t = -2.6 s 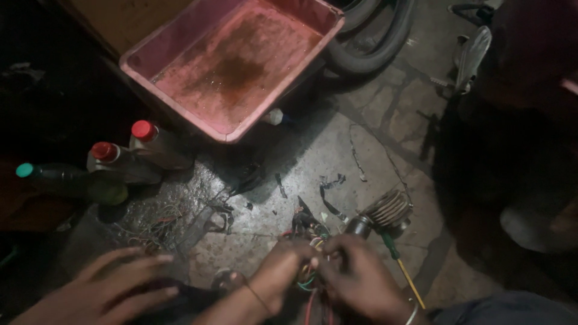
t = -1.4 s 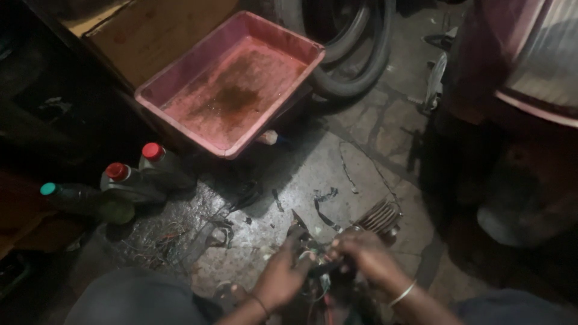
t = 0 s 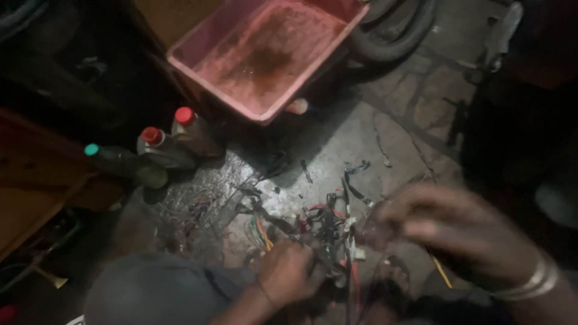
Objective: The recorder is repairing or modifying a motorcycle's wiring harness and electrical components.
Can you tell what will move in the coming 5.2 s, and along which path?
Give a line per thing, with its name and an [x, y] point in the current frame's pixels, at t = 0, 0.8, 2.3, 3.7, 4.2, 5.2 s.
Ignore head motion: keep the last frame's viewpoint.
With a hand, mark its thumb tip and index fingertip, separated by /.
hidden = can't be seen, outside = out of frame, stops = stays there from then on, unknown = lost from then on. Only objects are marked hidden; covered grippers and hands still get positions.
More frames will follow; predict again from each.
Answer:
motorcycle wiring harness: [318, 239] [322, 236] [320, 238] [300, 228] [301, 230] [309, 223]
left hand: [321, 274]/[316, 254] [304, 248]/[309, 252] [314, 254]/[323, 269] [298, 256]/[293, 247] [298, 252]/[295, 246] [312, 241]/[307, 236]
right hand: [411, 228]/[383, 222] [326, 259]/[315, 239] [327, 266]/[329, 254] [313, 243]/[309, 245] [309, 245]/[305, 250] [318, 235]/[313, 240]

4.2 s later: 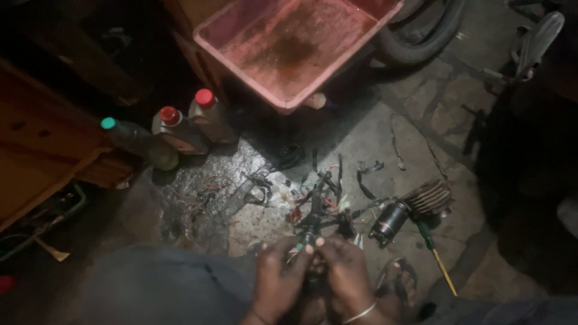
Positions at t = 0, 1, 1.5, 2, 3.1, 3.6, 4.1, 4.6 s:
motorcycle wiring harness: [312, 226] [320, 220] [308, 226] [304, 228] [300, 228] [287, 229] [300, 231] [312, 237]
left hand: [309, 248]/[305, 241] [323, 238]/[318, 233] [304, 239]/[302, 232] [293, 248]/[299, 255] [289, 242]/[285, 234] [278, 241]/[276, 225] [284, 232]/[303, 236] [314, 240]/[319, 252]
right hand: [318, 242]/[314, 247] [328, 233]/[322, 238] [299, 237]/[293, 236] [293, 239]/[287, 235] [303, 240]/[300, 238] [314, 235]/[313, 239] [386, 214]/[391, 205] [321, 265]/[322, 235]

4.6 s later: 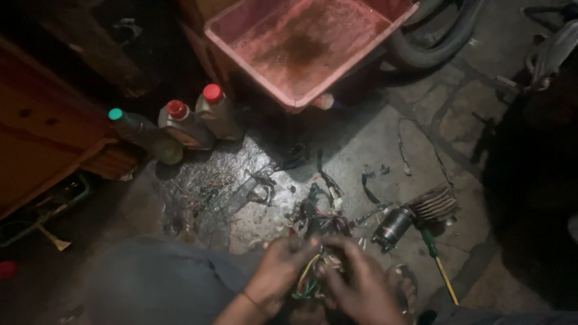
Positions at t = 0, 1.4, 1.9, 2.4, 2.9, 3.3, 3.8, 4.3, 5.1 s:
motorcycle wiring harness: [313, 239] [313, 251] [316, 252] [301, 240] [299, 245] [301, 247] [296, 246] [296, 237] [304, 244]
left hand: [315, 242]/[320, 255] [318, 268]/[303, 278] [309, 267]/[314, 280] [289, 269]/[279, 250] [303, 274]/[287, 246] [297, 273]/[287, 252] [289, 257]/[294, 264] [286, 256]/[287, 251] [296, 266]/[290, 260]
right hand: [321, 268]/[323, 237] [324, 261]/[318, 262] [307, 260]/[303, 254] [299, 282]/[300, 248] [313, 259]/[301, 254] [298, 242]/[295, 250] [293, 255]/[290, 254] [290, 284]/[286, 265] [296, 260]/[298, 256]

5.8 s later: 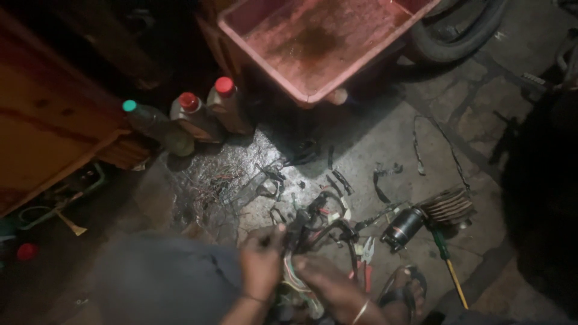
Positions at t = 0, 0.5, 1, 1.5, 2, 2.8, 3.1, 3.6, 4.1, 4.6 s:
motorcycle wiring harness: [298, 237] [322, 259] [348, 253] [335, 256] [338, 279] [353, 257] [346, 265] [336, 290] [346, 255] [351, 245]
black electrical tape roll: hidden hidden [321, 235] [307, 264] hidden hidden [324, 285] [330, 284] [335, 284] [339, 284]
left hand: [282, 227]/[281, 229] [330, 251]/[334, 242] [319, 219]/[321, 234] [317, 263]/[316, 254] [379, 280]/[380, 262] [362, 287]/[370, 273] [332, 277]/[334, 285] [403, 242]/[397, 230] [353, 282]/[351, 265] [346, 282]/[345, 279]
right hand: [294, 269]/[289, 258] [323, 293]/[321, 284] [368, 292]/[366, 287] [366, 301]/[353, 286] [366, 321]/[357, 308] [370, 310]/[363, 296] [363, 304]/[375, 298] outside/[358, 324] [365, 290]/[373, 253] [381, 269]/[372, 250]

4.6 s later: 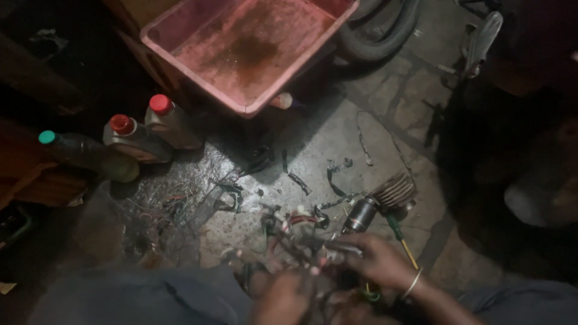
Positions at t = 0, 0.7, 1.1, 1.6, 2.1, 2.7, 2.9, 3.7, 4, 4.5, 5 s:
motorcycle wiring harness: [312, 244] [313, 269] [321, 233] [317, 239] [300, 253] [329, 260] [310, 244] [321, 234] [311, 257] [315, 248] [329, 253]
black electrical tape roll: [307, 284] [306, 262] [305, 251] [309, 275] [231, 283] [333, 217] [327, 232] [303, 284] hidden hidden hidden
long strip of old black tape: hidden hidden hidden hidden hidden hidden hidden hidden [213, 226] [191, 191] [191, 191]
left hand: [312, 281]/[312, 279] [335, 246]/[340, 237] [316, 246]/[310, 243] [313, 263]/[317, 261] [254, 284]/[269, 252] [340, 212]/[333, 218] [324, 267]/[326, 262] [304, 271]/[313, 277] [207, 180]/[201, 176] [245, 226]/[250, 213] [322, 266]/[327, 243]
right hand: [342, 261]/[332, 245] [332, 288]/[316, 272] [348, 253]/[341, 244] [350, 258]/[338, 243] [339, 273]/[323, 254] [346, 268]/[337, 254] [341, 260]/[336, 252] [342, 250]/[339, 233] [338, 269]/[331, 249] [345, 259]/[339, 243] [353, 258]/[341, 256]

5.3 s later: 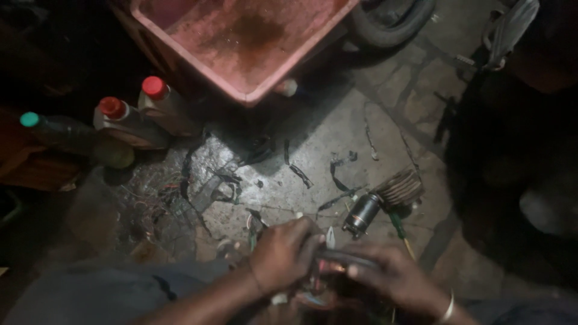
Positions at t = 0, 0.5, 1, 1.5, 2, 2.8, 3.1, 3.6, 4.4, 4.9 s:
motorcycle wiring harness: [325, 255] [321, 267] [335, 264] [333, 243] [310, 282] [332, 231] [334, 231] [318, 275] [307, 245] [301, 235]
left hand: [319, 245]/[318, 239] [318, 247]/[316, 237] [334, 284]/[342, 254] [309, 258]/[324, 228] [317, 253]/[315, 244] [336, 239]/[320, 229] [325, 236]/[320, 232] [319, 242]/[322, 240] [323, 255]/[329, 263] unknown
right hand: [354, 270]/[339, 260] [363, 283]/[354, 269] [357, 276]/[343, 256] [364, 257]/[353, 246] [335, 298]/[324, 278] [354, 247]/[348, 248] [354, 247]/[347, 250] [327, 295]/[313, 278] [338, 265]/[323, 260] [346, 257]/[335, 250]

